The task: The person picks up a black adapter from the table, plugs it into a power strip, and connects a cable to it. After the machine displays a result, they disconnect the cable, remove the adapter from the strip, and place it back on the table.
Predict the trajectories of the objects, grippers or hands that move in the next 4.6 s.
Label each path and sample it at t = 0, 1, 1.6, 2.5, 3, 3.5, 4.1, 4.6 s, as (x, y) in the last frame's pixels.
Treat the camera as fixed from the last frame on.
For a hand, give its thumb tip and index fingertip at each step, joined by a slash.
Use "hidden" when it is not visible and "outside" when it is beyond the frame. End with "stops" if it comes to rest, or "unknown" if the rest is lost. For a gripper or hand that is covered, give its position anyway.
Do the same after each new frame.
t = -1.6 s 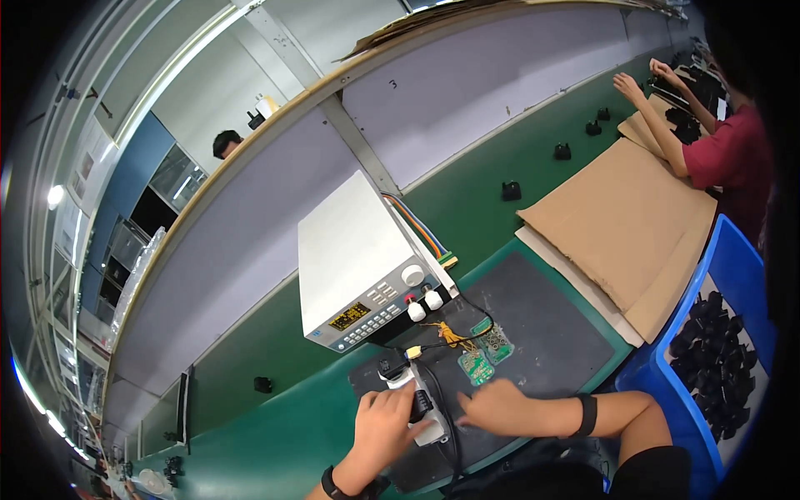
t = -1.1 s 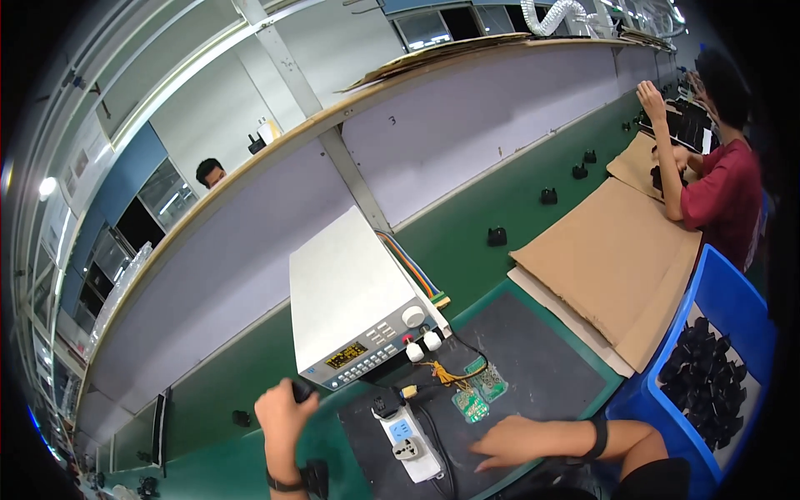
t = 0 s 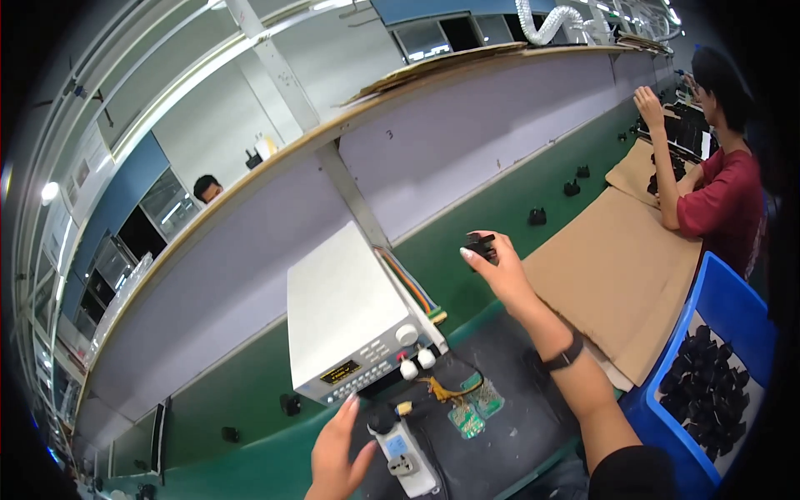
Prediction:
black power adapter: (481, 247) (400, 456) (410, 452) (411, 453) (412, 454) (413, 453) (414, 453) (407, 457)
black test cable with yellow USB plug: (404, 409) (408, 402) (407, 404) (434, 443) (435, 438) (433, 444) stops
left hand: (375, 444)/(356, 401) (407, 469)/(402, 438) (416, 468)/(410, 440) stops
right hand: (469, 259)/(476, 238) (420, 415)/(412, 394) (414, 406)/(415, 402) (439, 448)/(432, 440) (443, 446)/(436, 438) (439, 449)/(434, 441) (435, 450)/(425, 436) (472, 484)/(466, 453)

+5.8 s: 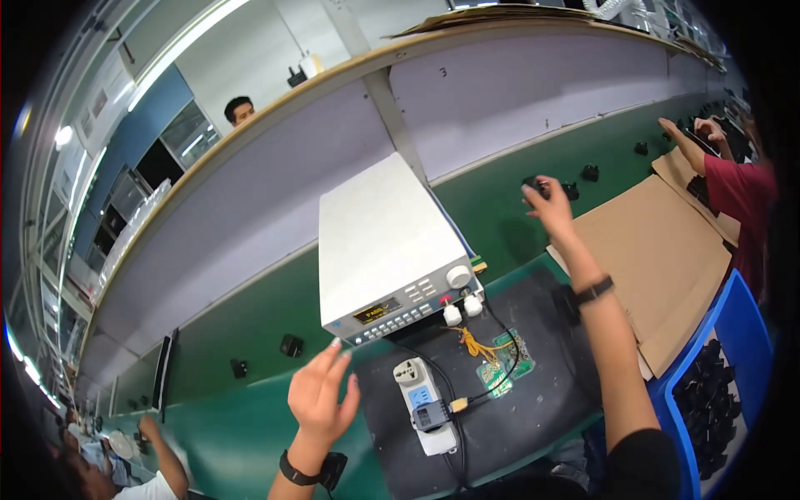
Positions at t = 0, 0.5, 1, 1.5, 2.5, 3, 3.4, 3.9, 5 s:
black power adapter: (431, 415) (431, 415) (431, 415) (431, 415) (449, 426) (313, 327) (327, 364) stops
black power adapter: (535, 189) (408, 405) (413, 366) (420, 366) (415, 371) stops
black power adapter: (569, 191) (569, 191) (569, 191) (569, 191) (569, 191) (569, 191) (520, 213) (522, 234) (435, 415)
black test cable with yellow USB plug: (459, 405) (460, 406) (461, 406) (452, 363) (438, 361) (438, 361) (438, 361) (438, 361) (433, 355)
left hand: (350, 379)/(346, 357) (419, 404)/(413, 370) (418, 374)/(410, 351) (421, 379)/(414, 348) (441, 427)/(424, 404) (320, 333)/(304, 325) (327, 367)/(300, 331) (401, 405)/(394, 376) (430, 430)/(428, 397)
right hand: (525, 196)/(530, 183) (434, 375)/(422, 377) (462, 411)/(454, 398) (454, 363)/(448, 352) (475, 441)/(480, 407) (519, 329)/(519, 312) (525, 218)/(518, 198) (509, 229)/(503, 220) (441, 364)/(431, 348)

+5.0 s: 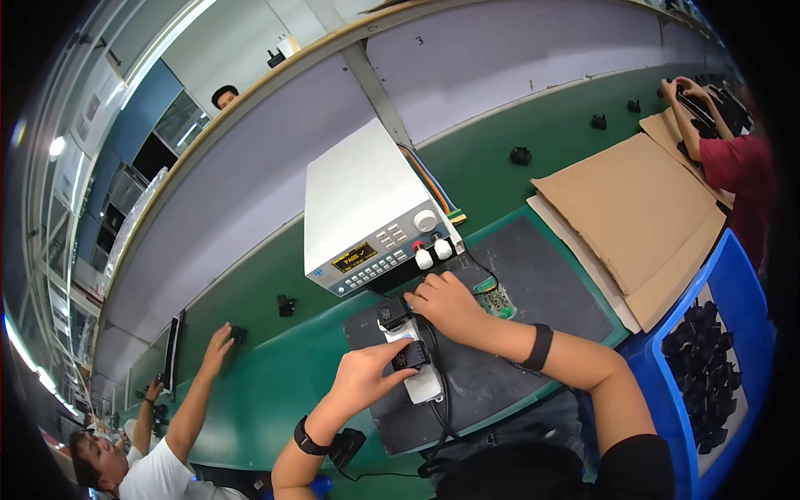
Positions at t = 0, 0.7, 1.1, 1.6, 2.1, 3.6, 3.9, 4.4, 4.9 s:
black power adapter: (394, 312) (394, 312) (394, 312) (395, 317) (309, 286) (274, 301) stops
black power adapter: (520, 155) (520, 155) (520, 155) (520, 155) (520, 155) (411, 303) (410, 377) (385, 312) (392, 313)
black test cable with yellow USB plug: (414, 304) (434, 351) (436, 348) (437, 347) (437, 347) (437, 347) (437, 347) (437, 352) (442, 304)
left hand: (411, 376)/(408, 343) (414, 377)/(409, 347) (409, 381)/(408, 344) (399, 339)/(389, 310) (319, 294)/(304, 285) (373, 373)/(352, 329) (408, 392)/(407, 361) (394, 328)/(383, 303) (398, 330)/(388, 305)
right hand: (421, 312)/(411, 296) (447, 359)/(439, 349) (453, 359)/(451, 338) (468, 393)/(481, 352) (472, 387)/(477, 348) (428, 284)/(410, 282) (421, 354)/(402, 365) (440, 365)/(424, 341) (442, 312)/(438, 300)

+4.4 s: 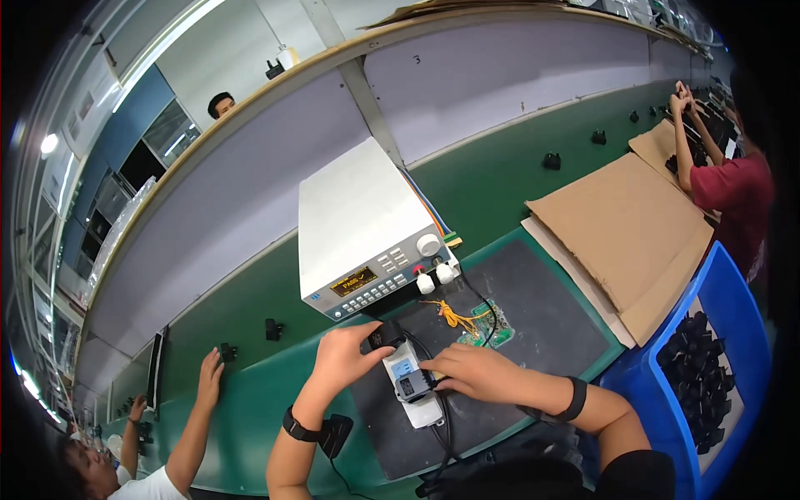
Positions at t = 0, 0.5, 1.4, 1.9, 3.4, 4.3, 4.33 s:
black power adapter: (414, 385) (414, 385) (414, 385) (412, 384) (285, 326) stops
black power adapter: (551, 161) (551, 161) (551, 161) (551, 161) (511, 187) (425, 357) (418, 352)
black test cable with yellow USB plug: (438, 375) (441, 327) (408, 328) (416, 326) stops
left hand: (392, 351)/(381, 326) (396, 354)/(385, 328) (388, 356)/(376, 325) (423, 399)/(404, 376) (344, 414)/(335, 381) (409, 376)/(412, 342) (400, 373)/(399, 338)
right hand: (441, 388)/(424, 365) (441, 335)/(436, 323) (413, 340)/(404, 324) (456, 394)/(462, 362) (510, 188)/(507, 178) (450, 347)/(441, 353) (447, 348)/(441, 346)

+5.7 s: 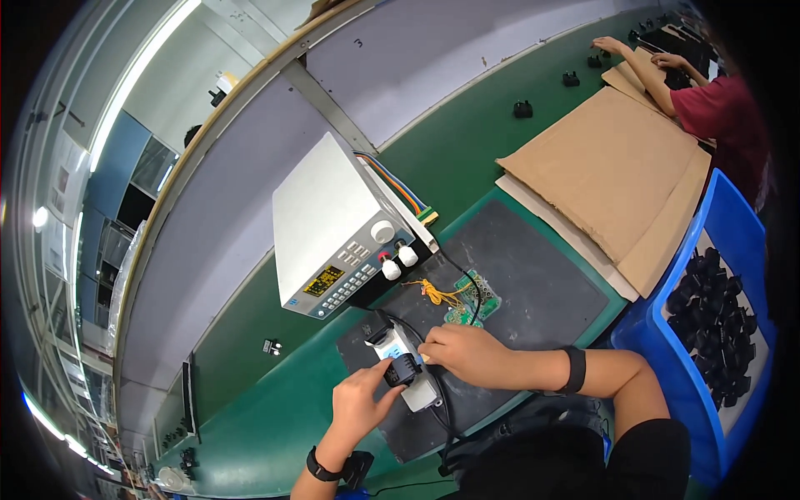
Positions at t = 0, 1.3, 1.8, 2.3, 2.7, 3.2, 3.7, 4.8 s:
black power adapter: (376, 329) hidden (302, 323) (267, 347) stops
black power adapter: (522, 110) (522, 110) (522, 110) (492, 126) (485, 138) (387, 287) (352, 333) (372, 326)
black test cable with yellow USB plug: (425, 357) (422, 356) (422, 356) (422, 356) (422, 356) (422, 356) (422, 356) (397, 316)
left hand: (402, 389)/(390, 361) (315, 344)/(294, 333) (313, 335)/(292, 315) (360, 383)/(370, 356) (367, 387)/(373, 360) (354, 380)/(347, 358) (368, 344)/(354, 315) (379, 344)/(366, 318)
right hand: (433, 362)/(423, 352) (479, 372)/(476, 340) (490, 337)/(500, 319) (498, 148)/(497, 118) (491, 148)/(487, 128) (436, 273)/(420, 264) (417, 330)/(414, 312) (405, 317)/(395, 309)

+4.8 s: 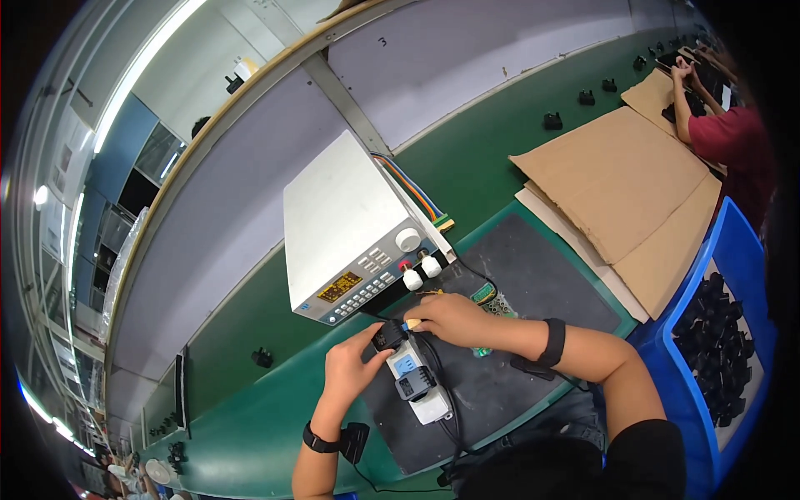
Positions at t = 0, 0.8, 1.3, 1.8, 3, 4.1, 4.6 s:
black power adapter: (415, 382) (413, 379) (411, 380) (411, 382) hidden (269, 337) (269, 337)
black power adapter: (551, 121) (551, 121) (551, 121) (551, 121) (513, 145) (447, 368) (407, 383)
left hand: (392, 352)/(380, 324) (408, 398)/(394, 367) (416, 391)/(397, 370) (415, 393)/(395, 373) (355, 386)/(360, 361) (412, 406)/(397, 377) (408, 399)/(396, 374)
right hand: (420, 327)/(410, 317) (473, 419)/(471, 398) (471, 417)/(458, 392) (467, 424)/(458, 394) (509, 158)/(517, 124) (449, 344)/(433, 350) (422, 329)/(414, 310)

